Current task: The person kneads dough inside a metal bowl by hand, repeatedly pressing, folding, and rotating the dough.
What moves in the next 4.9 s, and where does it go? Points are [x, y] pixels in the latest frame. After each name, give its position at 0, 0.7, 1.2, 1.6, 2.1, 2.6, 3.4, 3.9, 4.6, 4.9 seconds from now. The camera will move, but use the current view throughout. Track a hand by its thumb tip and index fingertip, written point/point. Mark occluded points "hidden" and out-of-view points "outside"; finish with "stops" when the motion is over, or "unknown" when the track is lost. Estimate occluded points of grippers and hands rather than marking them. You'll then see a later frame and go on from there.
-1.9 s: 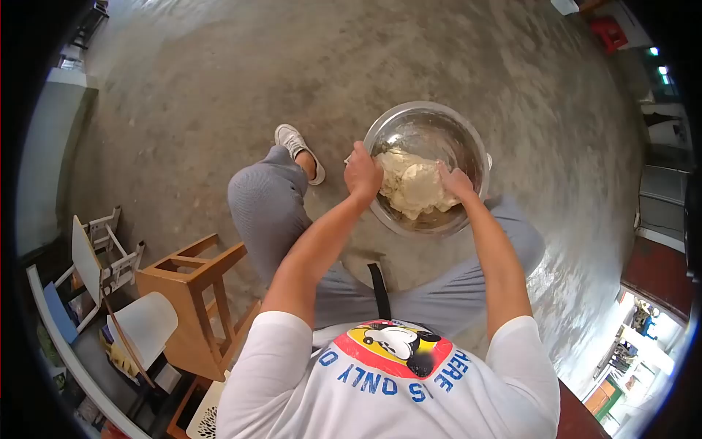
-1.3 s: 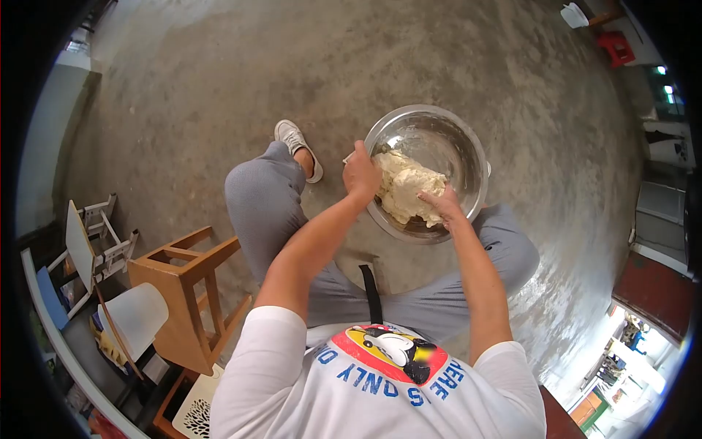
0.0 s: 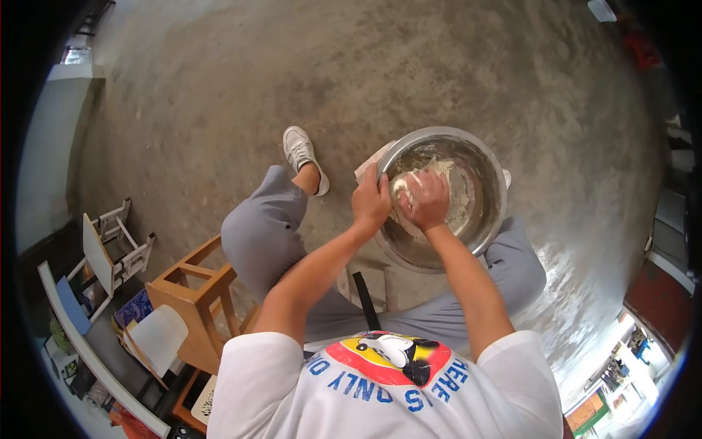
pale dough lump: [428, 195] [428, 229] [433, 203] [425, 197] [427, 214] [425, 198] [428, 203] [433, 233] [430, 208] [436, 239]
large metal bowl: [440, 199] [439, 207] [441, 200] [440, 202] [438, 201] [439, 201] [438, 203] [435, 213] stops
right hand: [402, 192]/[407, 177] [432, 227]/[439, 208] [414, 183]/[422, 163] [424, 166]/[427, 160] [409, 216]/[411, 195] [419, 166]/[419, 160] [412, 167]/[416, 165] [400, 227]/[410, 214] [398, 176]/[407, 174] [406, 240]/[413, 225]

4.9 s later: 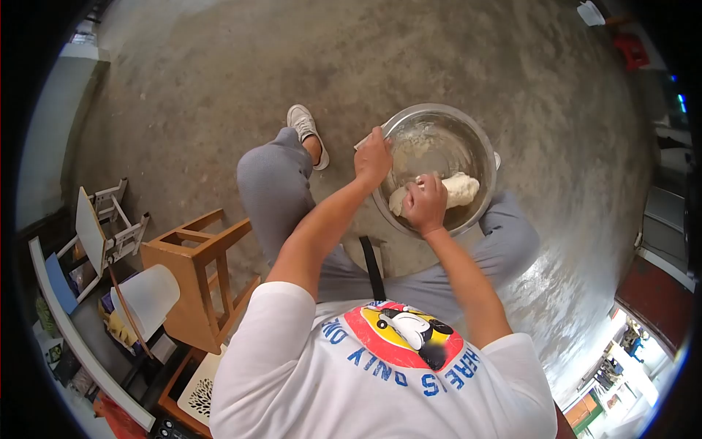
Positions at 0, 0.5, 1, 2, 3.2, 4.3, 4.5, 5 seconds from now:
pale dough lump: [434, 194] [431, 168] [431, 185] [430, 168] [425, 182] [427, 168] [429, 175] [424, 178]
left hand: [388, 140]/[381, 135] [391, 138]/[384, 129] [389, 139]/[381, 134] [391, 138]/[384, 133] [386, 157]/[375, 151] stops
right hand: [406, 195]/[412, 182] [400, 155]/[404, 151] [413, 157]/[421, 160] [418, 139]/[426, 130] [447, 198]/[452, 175] [450, 142]/[450, 142] [456, 165]/[456, 150] [442, 148]/[449, 141]

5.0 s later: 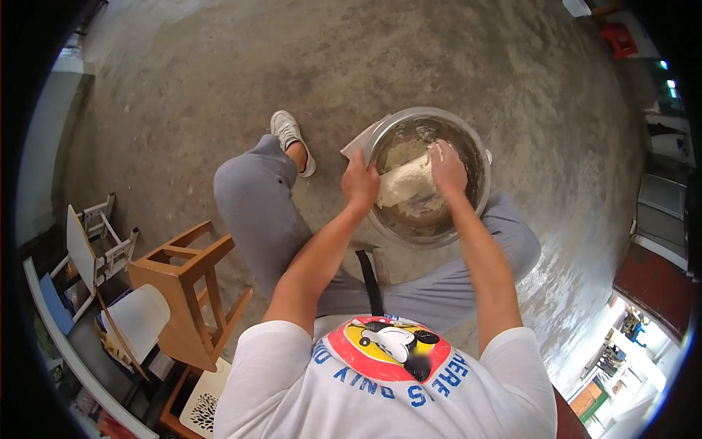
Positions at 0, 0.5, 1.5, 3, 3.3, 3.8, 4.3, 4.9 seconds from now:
pale dough lump: [415, 181] [413, 177] [421, 174] [404, 156] [403, 153] [433, 182] [421, 174] [419, 184]
right hand: [432, 149]/[439, 141] [439, 167]/[443, 158] [435, 164]/[442, 154] [410, 173]/[420, 140] [391, 155]/[401, 123] [433, 185]/[434, 158] [406, 177]/[407, 157] [390, 155]/[397, 145]

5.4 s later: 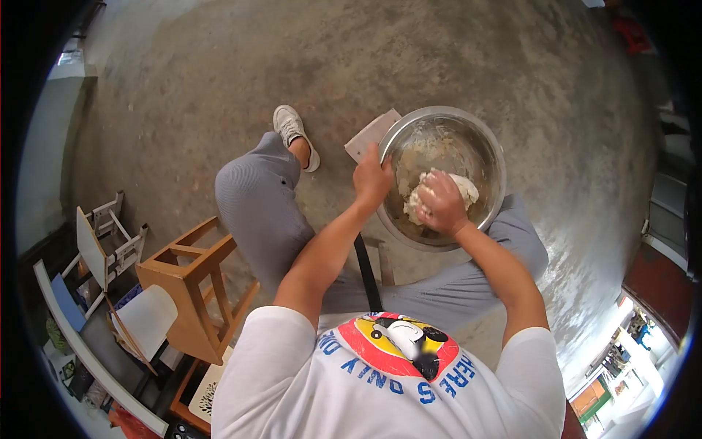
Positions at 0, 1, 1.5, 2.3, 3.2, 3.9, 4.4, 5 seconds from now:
pale dough lump: [440, 195] [427, 179] [426, 185] [435, 175] [419, 181] [420, 169] [416, 182] [419, 180]
large metal bowl: [440, 178] [441, 178] [439, 178] [442, 174] [428, 177] stops
left hand: [388, 156]/[379, 152] [389, 155]/[379, 148] [388, 155]/[378, 148] [390, 151]/[381, 145] [373, 152]/[362, 146] stops
right hand: [418, 209]/[422, 192] [447, 182]/[466, 155] [445, 196]/[464, 180] [425, 184]/[431, 165] [416, 177]/[425, 155] [392, 167]/[402, 157] [407, 163]/[411, 155] [401, 175]/[407, 169]

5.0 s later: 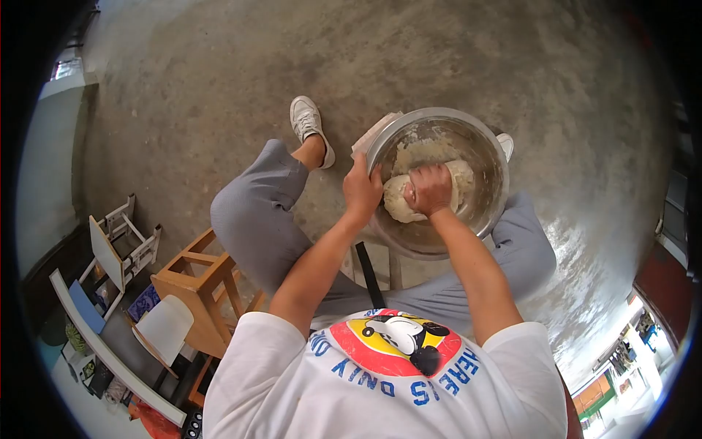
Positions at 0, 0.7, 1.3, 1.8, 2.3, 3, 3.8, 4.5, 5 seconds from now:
pale dough lump: [427, 190] [429, 205] [435, 193] [432, 191] [424, 208] [420, 184] [423, 192] [429, 180] [430, 201]
left hand: [379, 166]/[368, 159] [382, 164]/[370, 158] [392, 161]/[381, 151] [385, 166]/[374, 159] stops
right hand: [408, 184]/[415, 178] [435, 184]/[436, 181] [448, 164]/[451, 165] [447, 208]/[461, 180] [431, 225]/[455, 211] [424, 221]/[434, 197] [400, 200]/[411, 163] [405, 153]/[413, 136] [407, 181]/[410, 163]

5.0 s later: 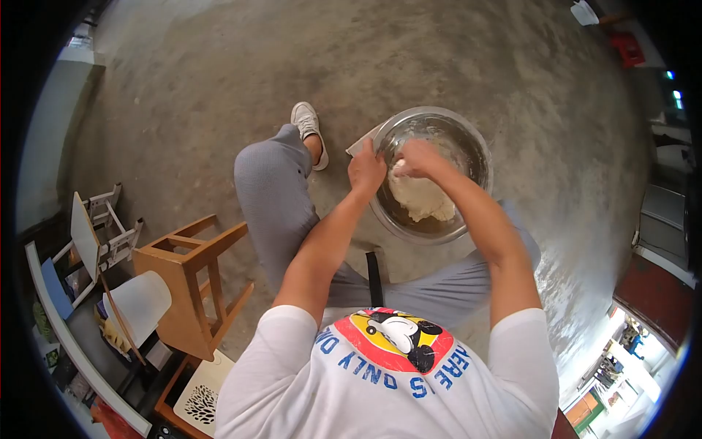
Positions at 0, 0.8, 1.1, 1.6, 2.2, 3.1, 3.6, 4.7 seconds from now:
pale dough lump: [421, 190] [418, 188] [412, 190] [428, 211] [408, 181] [407, 179] [405, 172] [404, 168]
large metal bowl: [430, 175] [432, 172] [432, 175] [429, 179] [429, 175] [421, 166] [408, 152] [415, 166]
left hand: [382, 152]/[372, 146] [384, 152]/[375, 146] [385, 149]/[375, 144] [382, 153]/[372, 146] [381, 148]/[372, 142] [371, 147]/[361, 144] [370, 184]/[357, 191] [365, 155]/[358, 161]
right hand: [401, 170]/[404, 156] [396, 185]/[397, 174] [383, 169]/[389, 160] [428, 222]/[429, 203] [386, 154]/[390, 150] [401, 166]/[405, 160] [407, 149]/[413, 149] [373, 143]/[380, 147]

